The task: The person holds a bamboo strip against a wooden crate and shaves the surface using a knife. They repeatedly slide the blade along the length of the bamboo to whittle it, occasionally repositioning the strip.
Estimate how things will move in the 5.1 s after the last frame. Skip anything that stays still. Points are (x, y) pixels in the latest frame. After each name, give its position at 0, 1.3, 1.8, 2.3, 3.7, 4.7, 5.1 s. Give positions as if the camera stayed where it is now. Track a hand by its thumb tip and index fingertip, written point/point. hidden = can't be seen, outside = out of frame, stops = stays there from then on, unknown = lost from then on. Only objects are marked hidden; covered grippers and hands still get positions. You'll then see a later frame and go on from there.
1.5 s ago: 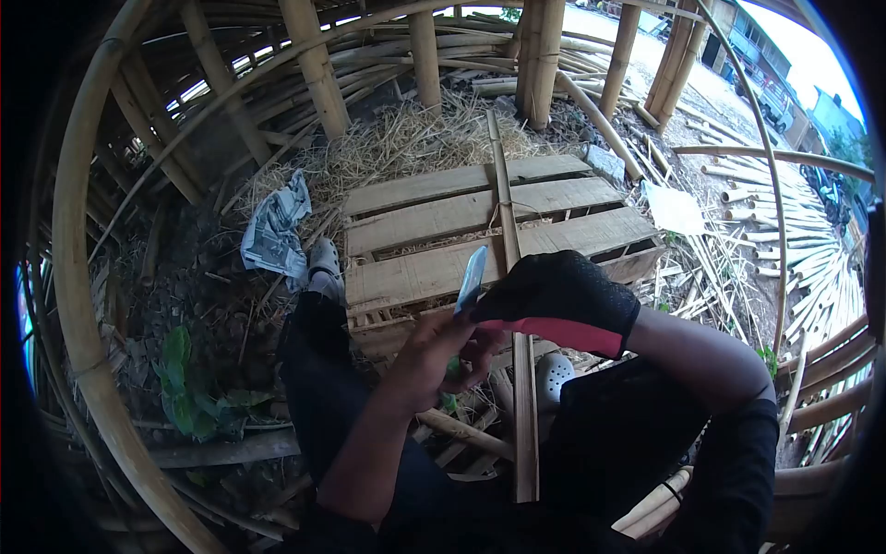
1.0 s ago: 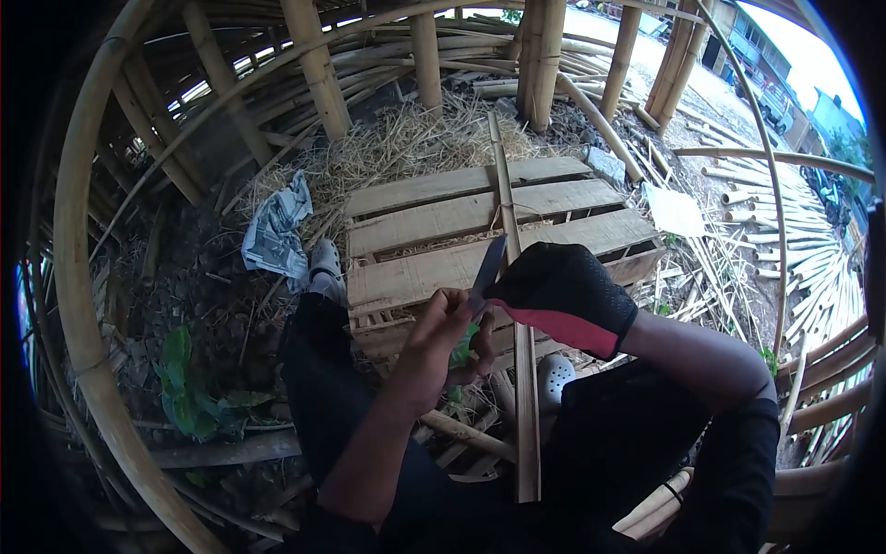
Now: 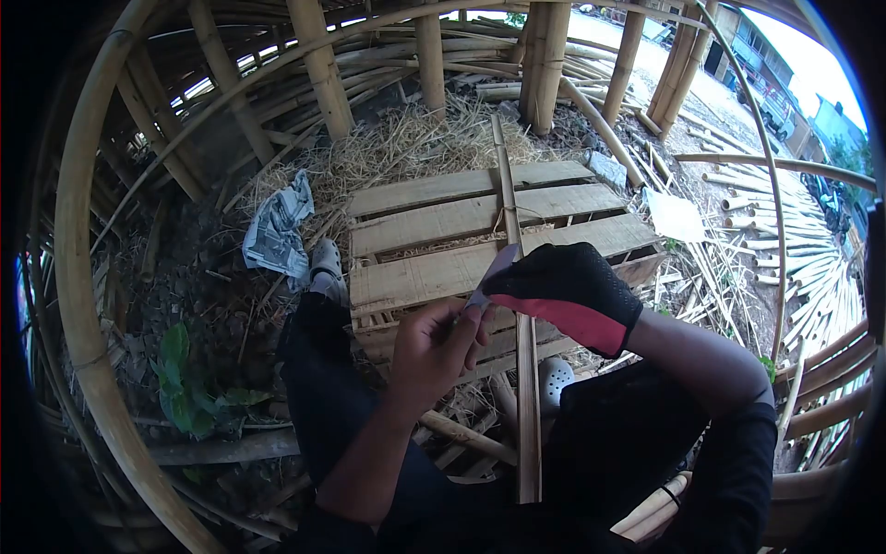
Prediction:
metal knife blade: (494, 273) (495, 313) (494, 282) (493, 282) (476, 268) (491, 274) (497, 270)
green knife handle: (458, 321) (451, 321) (450, 319) (450, 321) (438, 324) (448, 325) (456, 332)
left hand: (473, 304)/(486, 315) (473, 326)/(479, 311) (477, 316)/(479, 312) (472, 315)/(475, 311) (468, 305)/(471, 305) (487, 325)/(484, 317) (499, 329)/(491, 321)
right hand: (508, 302)/(495, 280) (525, 303)/(515, 287) (515, 304)/(512, 284) (497, 307)/(512, 256) (499, 320)/(495, 297) (524, 326)/(499, 312) (512, 321)/(496, 307)

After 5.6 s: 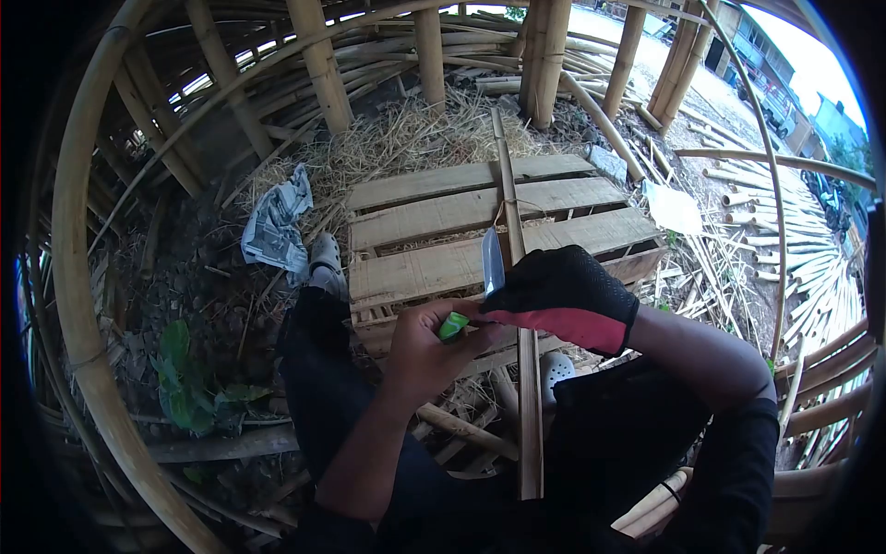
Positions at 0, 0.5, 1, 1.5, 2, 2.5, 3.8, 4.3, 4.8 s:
metal knife blade: (493, 263) (538, 219) (534, 228) (521, 247) (516, 253) (519, 251) (546, 236) (543, 243) (546, 262)
green knife handle: (453, 325) (481, 303) (465, 305) (455, 314) (456, 314) (448, 314) (486, 305) (488, 305) (490, 319)
left hand: (497, 328)/(488, 315) (482, 308)/(485, 300) (486, 312)/(486, 302) (483, 315)/(486, 310) (481, 313)/(483, 304) (478, 310)/(481, 307) (478, 308)/(491, 303) (485, 313)/(493, 303) (489, 319)/(490, 321)
right hand: (506, 316)/(493, 299) (534, 263)/(521, 247) (516, 268)/(513, 258) (507, 304)/(499, 289) (515, 321)/(493, 306) (505, 320)/(489, 301) (517, 299)/(512, 279) (518, 299)/(514, 284) (517, 314)/(509, 296)

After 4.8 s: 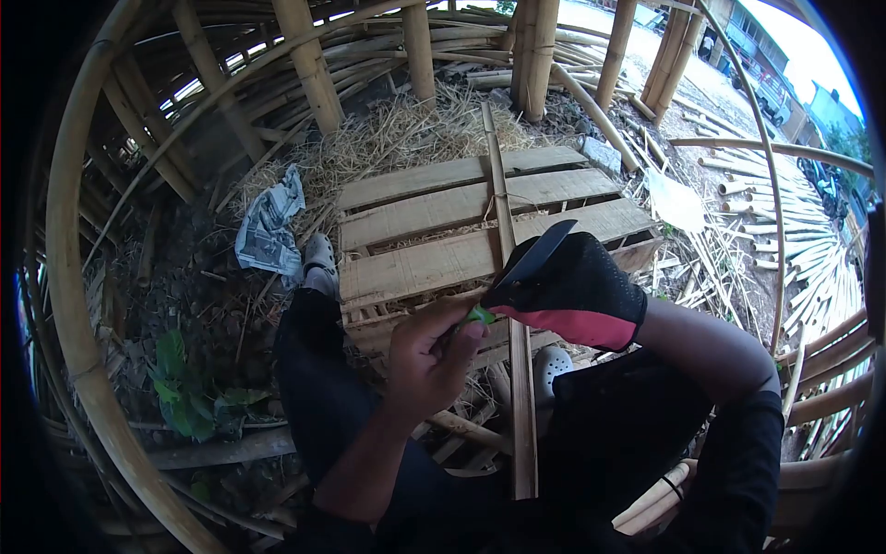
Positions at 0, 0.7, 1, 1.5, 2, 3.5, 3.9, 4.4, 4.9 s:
metal knife blade: (533, 258) (536, 253) (541, 261) (541, 279) (513, 288) (494, 401) (490, 392) (489, 384) (488, 383)
green knife handle: (478, 317) (476, 310) (477, 314) (477, 327) (428, 325) (456, 398) (456, 393) (458, 385) (460, 382)
left hand: (476, 317)/(478, 319) (472, 315)/(476, 301) (478, 319)/(480, 309) (473, 331)/(475, 318) (443, 325)/(444, 305) (475, 390)/(442, 390) (446, 390)/(448, 384) stops
right hand: (505, 312)/(496, 294) (516, 299)/(505, 283) (513, 304)/(497, 287) (510, 323)/(492, 309) (518, 317)/(509, 292) (539, 418)/(532, 395) (533, 402)/(513, 384) (531, 393)/(516, 380) (533, 393)/(516, 380)

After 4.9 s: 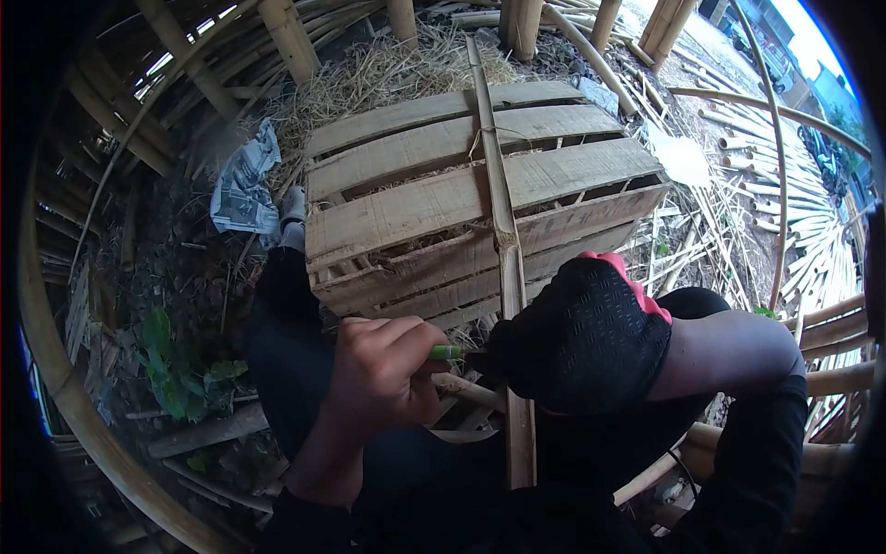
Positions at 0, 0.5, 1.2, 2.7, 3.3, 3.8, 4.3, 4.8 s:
metal knife blade: (478, 353) (490, 307) (506, 329) (469, 408) (462, 315) (472, 332) (466, 353) (461, 356)
green knife handle: (444, 352) (460, 313) (476, 334) (443, 405) (441, 321) (445, 337) (444, 359) (438, 364)
left hand: (423, 355)/(431, 349) (471, 323)/(453, 330) (485, 348)/(472, 345) (428, 398)/(427, 381) (439, 328)/(434, 344) (447, 337)/(439, 358) (421, 373)/(438, 363) (421, 373)/(436, 372)
right hand: (533, 365)/(512, 349) (542, 308)/(519, 279) (560, 344)/(531, 335) (532, 364)/(559, 358) (514, 309)/(487, 305) (526, 340)/(497, 325) (512, 366)/(500, 348) (505, 375)/(481, 354)

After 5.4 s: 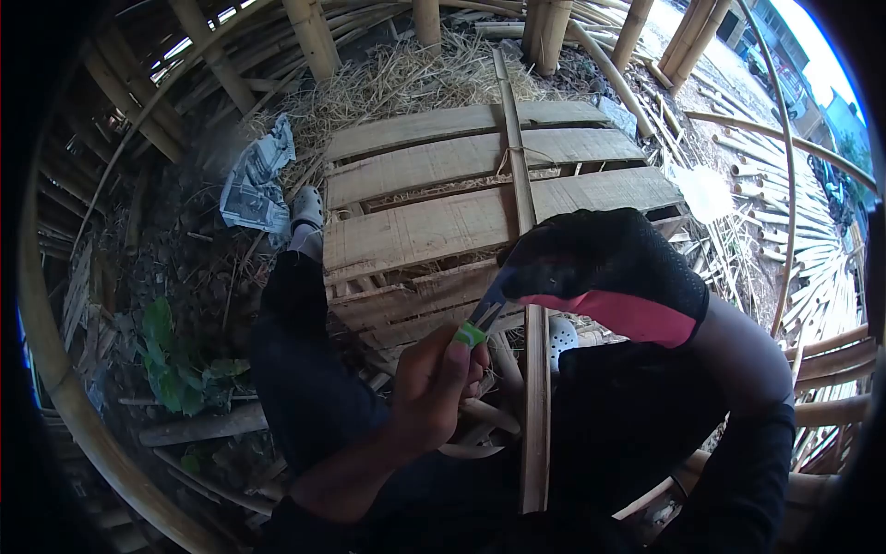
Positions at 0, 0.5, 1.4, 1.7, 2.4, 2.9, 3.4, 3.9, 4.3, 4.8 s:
metal knife blade: (493, 298) (500, 312) (489, 319) (491, 319) (474, 347) (477, 345) (497, 322) (533, 133) (592, 92) (489, 136)
green knife handle: (469, 337) (468, 347) (454, 367) (443, 347) (434, 349) (440, 352) (466, 330) (546, 197) (621, 130) hidden
long bamboo strip: (527, 229) (527, 229) (527, 229) (527, 229) (527, 229) (527, 229) (527, 229) (527, 229) (524, 246) (452, 224)
left hand: (458, 334)/(483, 360) (466, 353)/(481, 363) (432, 376)/(474, 381) (431, 349)/(452, 360) (448, 348)/(432, 350) (425, 363)/(435, 358) (472, 339)/(462, 344) (551, 281)/(552, 245) (526, 311)/(510, 295) (451, 283)/(462, 256)
right hand: (539, 282)/(510, 256) (534, 297)/(510, 271) (526, 326)/(502, 300) (555, 322)/(533, 285) (544, 358)/(506, 348) (532, 350)/(518, 342) (521, 315)/(524, 251) (538, 214)/(527, 212) (602, 129)/(597, 135) (510, 151)/(510, 148)

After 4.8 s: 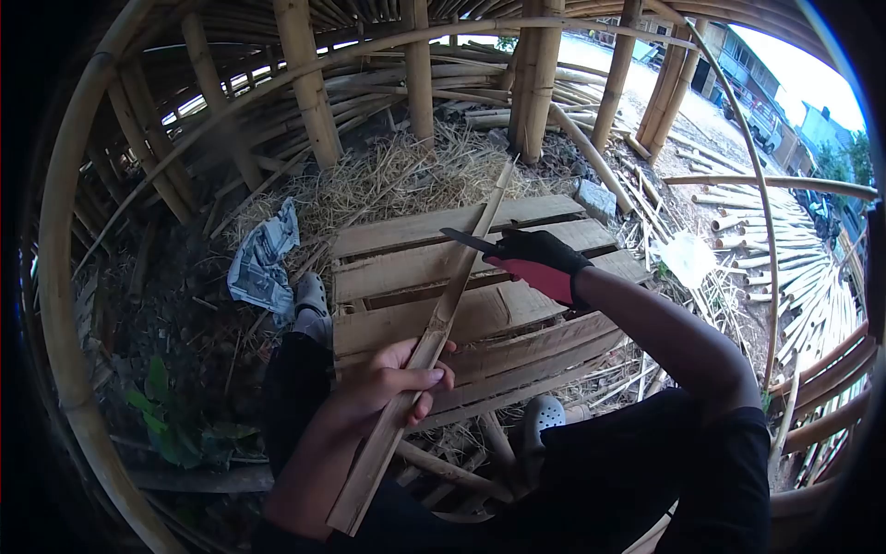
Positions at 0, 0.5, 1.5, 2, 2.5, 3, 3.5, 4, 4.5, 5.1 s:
metal knife blade: (473, 242) (510, 189) (439, 302) (433, 302) (440, 292) (430, 317) (418, 336) (426, 325) (427, 327) (412, 343)
long bamboo strip: (440, 325) (424, 329) (420, 337) (415, 339) (421, 336) (422, 340) (421, 357) stops
left hand: (441, 371)/(450, 349) (407, 365)/(430, 359) (402, 345)/(428, 354) (386, 348)/(426, 356) (402, 360)/(424, 363) (388, 348)/(423, 365) (405, 368)/(417, 382) (410, 365)/(420, 378) (407, 366)/(419, 385) (402, 356)/(427, 378)
right hand: (490, 256)/(492, 251) (519, 208)/(519, 217) (481, 323)/(463, 310) (471, 320)/(459, 310) (469, 305)/(475, 299) (470, 333)/(453, 321) (458, 347)/(451, 338) (460, 341)/(462, 330) (462, 343)/(460, 329) (456, 354)/(461, 325)

